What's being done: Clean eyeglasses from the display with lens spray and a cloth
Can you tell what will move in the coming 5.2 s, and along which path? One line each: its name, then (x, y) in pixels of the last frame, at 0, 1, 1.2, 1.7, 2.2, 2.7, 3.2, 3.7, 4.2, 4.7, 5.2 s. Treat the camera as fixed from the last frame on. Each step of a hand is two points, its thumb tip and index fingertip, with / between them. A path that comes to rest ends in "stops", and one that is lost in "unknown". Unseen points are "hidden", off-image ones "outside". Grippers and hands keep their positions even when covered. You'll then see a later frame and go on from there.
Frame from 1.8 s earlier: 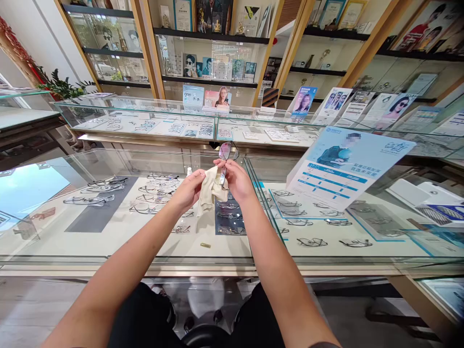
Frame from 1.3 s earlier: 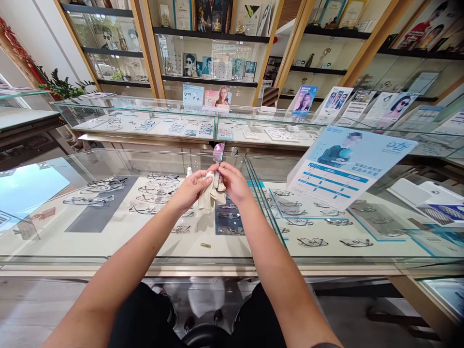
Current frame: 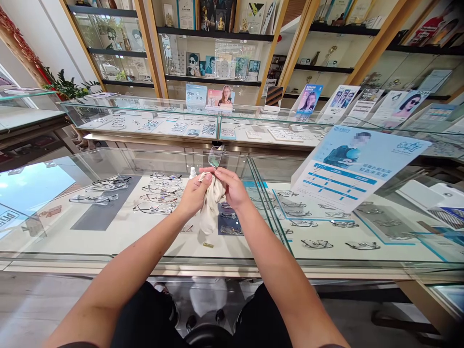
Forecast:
black half-rim eyeglasses with tag: (215, 166) (217, 165) (216, 165) (217, 180) (216, 181) (212, 179) (209, 179) (208, 180) (210, 178) stops
cream cleaning cloth: (210, 201) (210, 185) (209, 185) (205, 181) (209, 194) (206, 193) (204, 201) (202, 200) (206, 195) (207, 192) (207, 192)
left hand: (213, 174)/(217, 180) (211, 171)/(214, 180) (214, 173)/(214, 183) (202, 164)/(214, 172) (212, 175)/(211, 175) (214, 178)/(207, 176) (205, 169)/(201, 181) (210, 173)/(197, 181) (215, 180)/(203, 179) (212, 177)/(208, 176) (212, 176)/(209, 176)
right hand: (214, 172)/(209, 175) (219, 170)/(220, 173) (217, 171)/(219, 175) (219, 175)/(218, 180) (216, 183)/(219, 187) (212, 182)/(215, 187) (209, 184)/(212, 190) (209, 185)/(211, 192) (210, 181)/(213, 189) (213, 178)/(216, 185) (212, 177)/(215, 185)

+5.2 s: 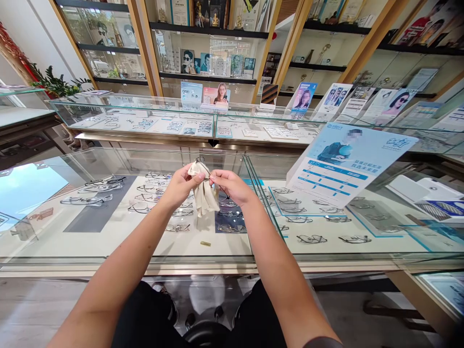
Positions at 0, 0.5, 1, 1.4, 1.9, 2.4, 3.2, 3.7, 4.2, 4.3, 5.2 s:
black half-rim eyeglasses with tag: (207, 175) (206, 175) (203, 176) (219, 162) (211, 164) (208, 165) (237, 155) (222, 163) (243, 150) (255, 146) (214, 169)
cream cleaning cloth: (203, 190) (200, 193) (197, 197) (204, 189) (208, 199) (204, 200) (225, 209) (208, 182) (211, 191) (218, 197) (236, 234)
left hand: (207, 174)/(205, 175) (198, 164)/(199, 178) (197, 163)/(196, 180) (193, 161)/(203, 166) (212, 175)/(216, 179) (205, 171)/(212, 172) (225, 191)/(226, 199) (218, 181)/(222, 185) (211, 176)/(221, 175) (216, 181)/(225, 184) (216, 182)/(203, 156)
right hand: (208, 176)/(211, 184) (206, 178)/(210, 185) (203, 180)/(208, 188) (223, 162)/(223, 170) (212, 168)/(213, 171) (207, 170)/(209, 173) (240, 156)/(239, 159) (217, 162)/(215, 165) (238, 153)/(237, 157) (248, 150)/(247, 155) (227, 174)/(228, 181)

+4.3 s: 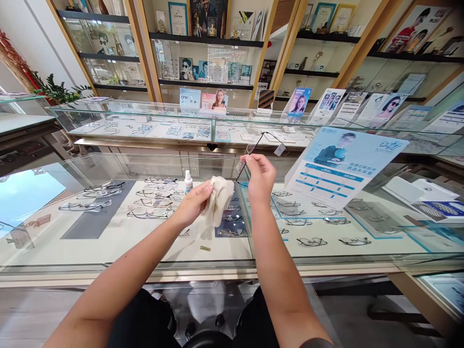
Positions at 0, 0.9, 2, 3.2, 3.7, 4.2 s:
black half-rim eyeglasses with tag: (252, 151) (213, 174) (215, 111) (216, 105) (211, 105) (209, 107)
cream cleaning cloth: (217, 201) (236, 238) stops
left hand: (215, 186)/(224, 188) (215, 186)/(202, 161) (206, 125)/(184, 95) (198, 119)/(174, 95) (198, 117)/(170, 91) (201, 118)/(170, 90)
right hand: (246, 154)/(244, 159) (225, 178)/(227, 185) (240, 130)/(251, 100) (241, 118)/(250, 94) (239, 120)/(244, 96) (238, 120)/(242, 98)

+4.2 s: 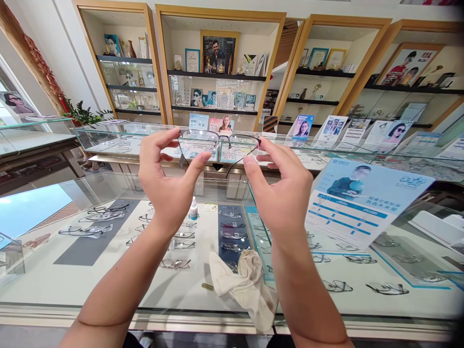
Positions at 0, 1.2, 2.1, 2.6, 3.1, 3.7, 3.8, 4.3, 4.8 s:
black half-rim eyeglasses with tag: (219, 144) (222, 142) (231, 141) (230, 141) (226, 140) stops
left hand: (210, 155)/(182, 129) (210, 155)/(182, 133) (216, 156)/(190, 135) (215, 155)/(189, 137) (214, 157)/(187, 133) (218, 159)/(179, 131) (219, 160)/(180, 130) (219, 160)/(179, 131) (214, 160)/(180, 133)
right hand: (248, 158)/(251, 136) (249, 157)/(258, 133) (257, 157)/(270, 127) (255, 158)/(268, 132) (250, 159)/(263, 133) (248, 160)/(258, 138) (248, 159)/(258, 138) (250, 160)/(260, 137) (251, 159)/(265, 136)

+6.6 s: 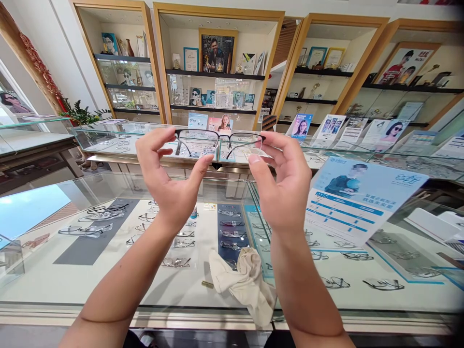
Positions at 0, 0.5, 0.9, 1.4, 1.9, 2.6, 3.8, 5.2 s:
black half-rim eyeglasses with tag: (219, 142) (220, 139) (220, 145) (223, 145) (227, 145) (223, 147) (224, 157) (51, 257)
left hand: (215, 159)/(175, 130) (212, 157)/(177, 128) (219, 161)/(179, 136) (220, 162)/(179, 132) (217, 158)/(186, 133) (216, 161)/(188, 129) (229, 177)/(209, 131) (86, 233)/(85, 234)
right hand: (250, 159)/(258, 135) (255, 160)/(260, 131) (267, 144)/(259, 135) (272, 144)/(263, 135) (273, 145)/(265, 140) (267, 146)/(262, 140) (232, 161)/(231, 168) (221, 181)/(215, 182)

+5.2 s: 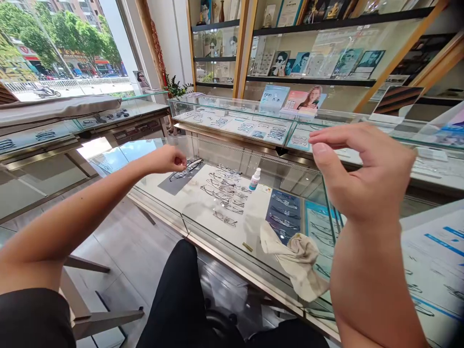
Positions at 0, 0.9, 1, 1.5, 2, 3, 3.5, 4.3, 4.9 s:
black half-rim eyeglasses with tag: (180, 171) (170, 179) stops
thin metal-frame eyeglasses: (183, 168) (183, 168) (183, 168) (183, 168) (195, 154) (282, 184) stops
left hand: (184, 169)/(182, 170) (163, 173)/(168, 175) (167, 171)/(171, 171) (174, 169)/(176, 169) (206, 151)/(198, 152) (286, 183)/(277, 185) stops
right hand: (319, 148)/(309, 149) (312, 148)/(303, 151) (313, 148)/(305, 153) (318, 149)/(317, 171) (347, 152)/(324, 167) (302, 186)/(304, 186) (299, 191)/(299, 184) (291, 189)/(298, 187) (290, 185)/(300, 186)

